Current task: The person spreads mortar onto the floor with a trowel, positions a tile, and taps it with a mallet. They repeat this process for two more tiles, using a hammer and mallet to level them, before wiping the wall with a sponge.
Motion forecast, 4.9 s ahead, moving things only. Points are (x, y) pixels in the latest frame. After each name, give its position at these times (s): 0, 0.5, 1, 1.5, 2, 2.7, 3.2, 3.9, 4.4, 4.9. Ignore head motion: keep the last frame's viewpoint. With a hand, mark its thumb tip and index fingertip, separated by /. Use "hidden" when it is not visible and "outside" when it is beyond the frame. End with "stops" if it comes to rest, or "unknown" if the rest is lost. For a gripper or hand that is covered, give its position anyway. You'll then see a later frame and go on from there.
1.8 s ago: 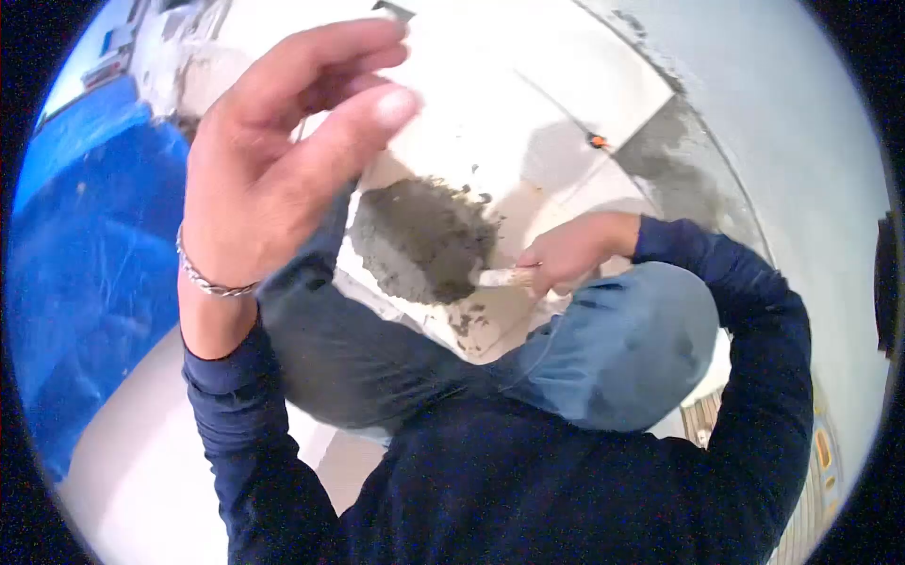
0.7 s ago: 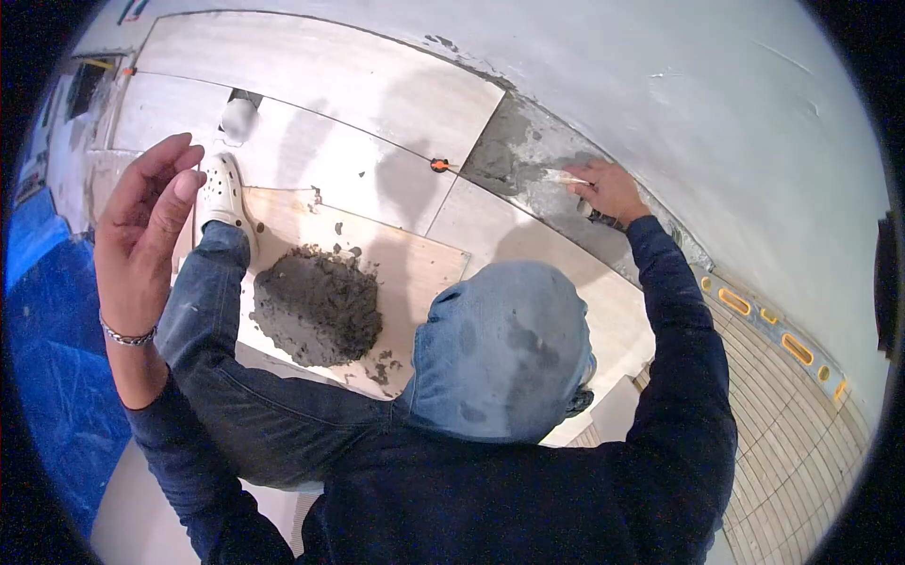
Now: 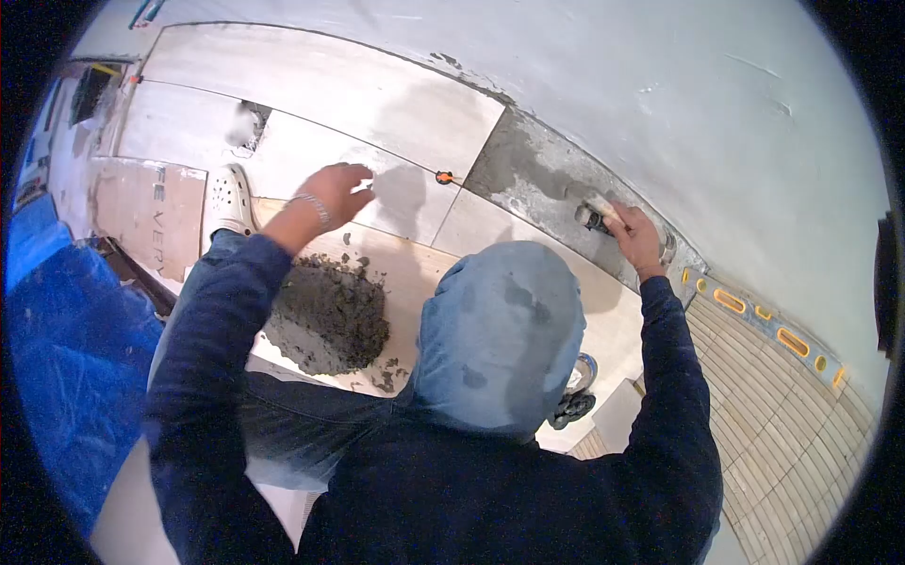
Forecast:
wooden-handled trowel: (591, 198) (588, 180) (569, 195) (563, 209) (568, 214) (570, 211) (558, 211) (558, 211) hidden hidden
black-handled claw hammer: (600, 223) (600, 223) (600, 223) (600, 223) (600, 223) (600, 223) (600, 223) (620, 195) (452, 143) (429, 130)
orange and black tile leveling clip: (444, 177) (444, 178) hidden hidden hidden hidden hidden (415, 206) (427, 214) (430, 214)
left hand: (369, 192)/(366, 174) (442, 187)/(441, 174) (450, 172)/(452, 185) (456, 180)/(442, 178) (452, 174)/(450, 191) (448, 180)/(444, 176) (449, 181)/(447, 181) (400, 207)/(402, 201) (410, 207)/(415, 195) (415, 204)/(413, 168)
right hand: (610, 217)/(614, 202) (604, 199)/(609, 183) (581, 230)/(594, 215) (570, 245)/(585, 235) (565, 252)/(582, 248) (573, 251)/(590, 241) (578, 240)/(599, 227) (597, 199)/(607, 180) (419, 136)/(426, 131) (390, 120)/(400, 113)

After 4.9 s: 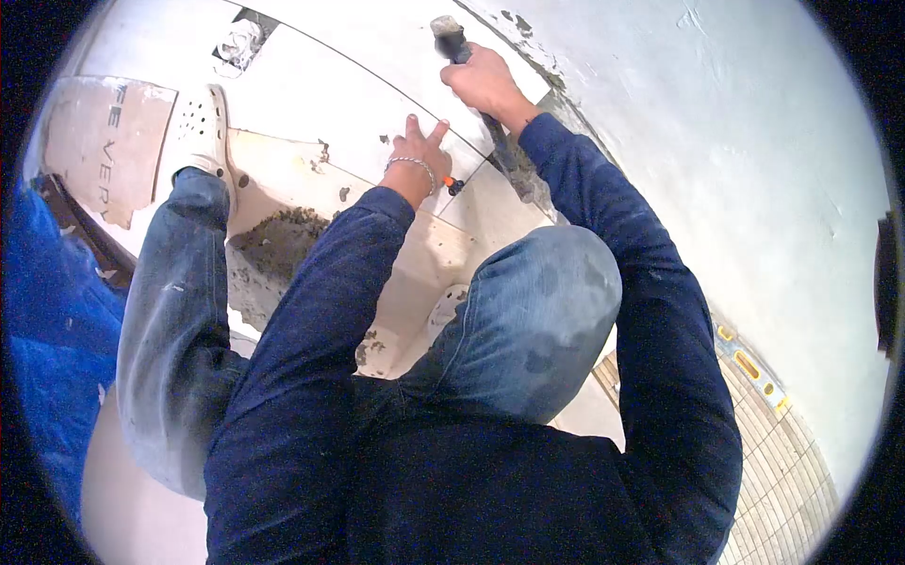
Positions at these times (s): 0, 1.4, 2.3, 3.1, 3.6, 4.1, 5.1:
black-handled claw hammer: (478, 92) (480, 100) (477, 102) (471, 94) (456, 81) (475, 79) (478, 96)
left hand: (439, 169)/(443, 128) (445, 157)/(437, 139) (441, 166)/(443, 157) (441, 172)/(437, 171) (440, 174)/(440, 169) stops
right hand: (449, 71)/(455, 65) (451, 94)/(459, 90) (449, 97)/(454, 90) (449, 96)/(455, 90) (441, 85)/(446, 82) (463, 82)/(464, 77) (456, 99)/(457, 82)

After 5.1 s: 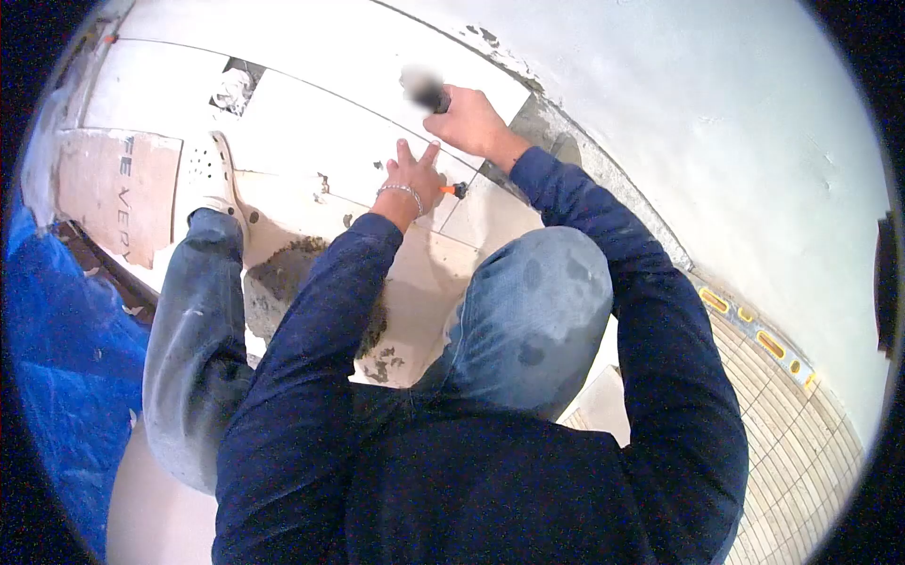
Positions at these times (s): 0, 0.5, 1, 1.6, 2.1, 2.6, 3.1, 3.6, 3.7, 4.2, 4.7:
black-handled claw hammer: (452, 113) (445, 114) (444, 114) (566, 122) (638, 200) hidden hidden hidden hidden (625, 230) (625, 230)
orange and black tile leveling clip: (457, 189) (455, 189) (454, 189) (458, 185) (458, 183) (461, 171) (224, 35) (229, 41) stops
left hand: (435, 191)/(433, 182) (434, 191)/(436, 179) (435, 196)/(439, 181) (441, 187)/(426, 169) (436, 192)/(430, 181) (430, 189)/(432, 173) (198, 62)/(194, 66) (204, 58)/(204, 49) (206, 57)/(207, 50) (207, 54)/(207, 48) (217, 54)/(214, 54)
right hand: (431, 119)/(431, 103) (428, 116)/(433, 107) (427, 119)/(432, 114) (538, 103)/(547, 114) (627, 187)/(631, 168) (596, 212)/(603, 200) (526, 122)/(536, 118) (299, 77)/(312, 63) (299, 80)/(315, 66) (401, 268)/(442, 216) (419, 350)/(461, 302)

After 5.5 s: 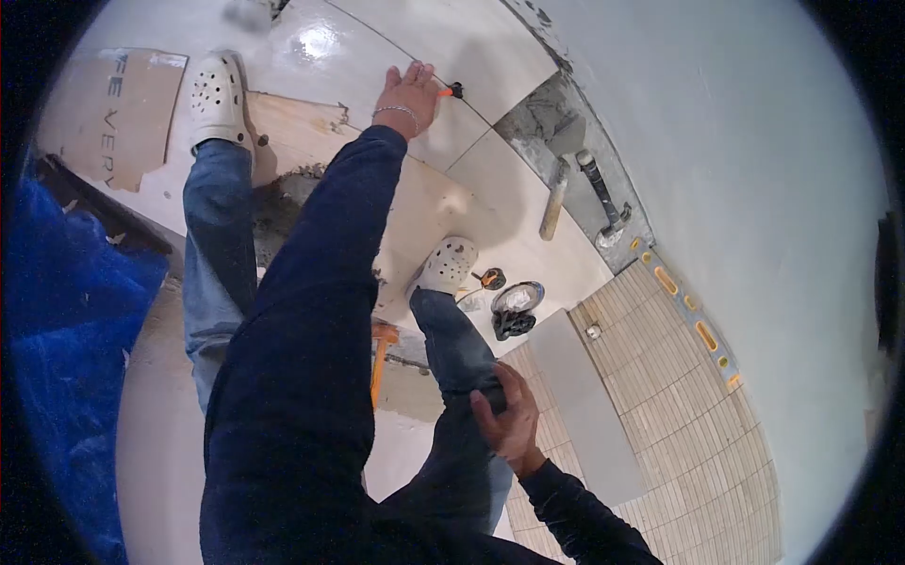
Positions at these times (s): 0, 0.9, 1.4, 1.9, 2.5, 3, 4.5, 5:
orange and black tile leveling clip: (452, 90) (426, 220) (415, 206) stops
small white tile spacer: hidden hidden hidden hidden (485, 362) (449, 233) hidden hidden
left hand: (432, 99)/(427, 84) (414, 240)/(399, 236) (259, 326)/(239, 268) (168, 507)/(151, 445) (283, 488)/(254, 445) (341, 316)/(332, 293) (351, 297)/(342, 279) (355, 288)/(346, 271)
right hand: (481, 395)/(500, 367) (493, 403)/(510, 378) (450, 386)/(465, 359) (466, 460)/(475, 451) (487, 368)/(483, 355) (447, 232)/(446, 228) (509, 100)/(505, 114) (504, 103)/(502, 115)

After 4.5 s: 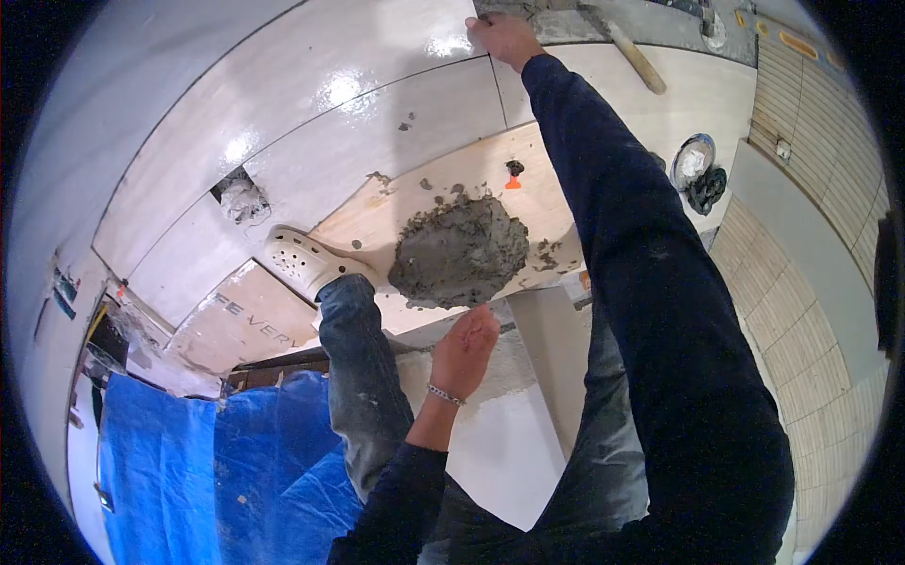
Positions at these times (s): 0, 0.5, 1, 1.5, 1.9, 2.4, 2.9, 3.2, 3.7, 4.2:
left hand: (495, 328)/(485, 311) (488, 324)/(478, 307) (493, 316)/(486, 303) (498, 311)/(490, 291) (452, 333)/(449, 300) (295, 359)/(314, 347) (217, 358)/(239, 348) (203, 354)/(225, 333) (201, 357)/(227, 343) (351, 349)/(360, 332)
right hand: (465, 20)/(486, 28) (466, 28)/(485, 32) (466, 25)/(481, 33) (474, 93)/(486, 88) (284, 171)/(301, 155) (185, 223)/(186, 206) (188, 212)/(187, 197) (192, 205)/(187, 188) (186, 218)/(181, 191) (224, 220)/(238, 200)

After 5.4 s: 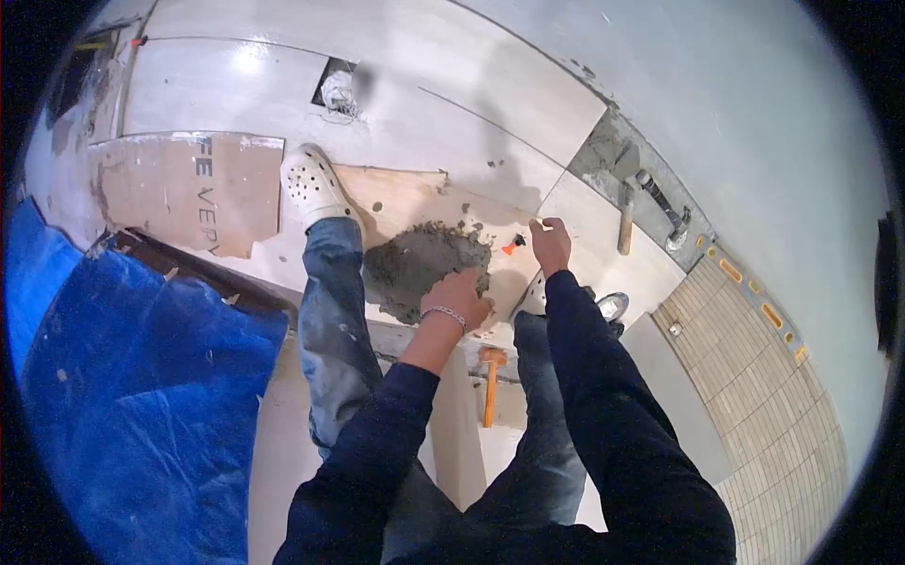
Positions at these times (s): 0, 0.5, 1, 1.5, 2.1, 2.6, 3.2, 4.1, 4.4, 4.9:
small white tile spacer: (544, 226) (532, 209) (481, 167) (306, 15) hidden hidden hidden hidden hidden hidden
left hand: (487, 301)/(472, 274) (494, 305)/(477, 280) (483, 283)/(468, 260) (436, 215)/(418, 195) (280, 39)/(231, 53) (281, 39)/(233, 53) (283, 40)/(234, 54) (303, 45)/(250, 51) stops
right hand: (534, 222)/(548, 223) (520, 207)/(530, 205) (463, 167)/(479, 163) (283, 28)/(305, 17) (309, 46)/(331, 43) (307, 45)/(328, 39) (306, 46)/(329, 38) (320, 51)/(343, 40) stops

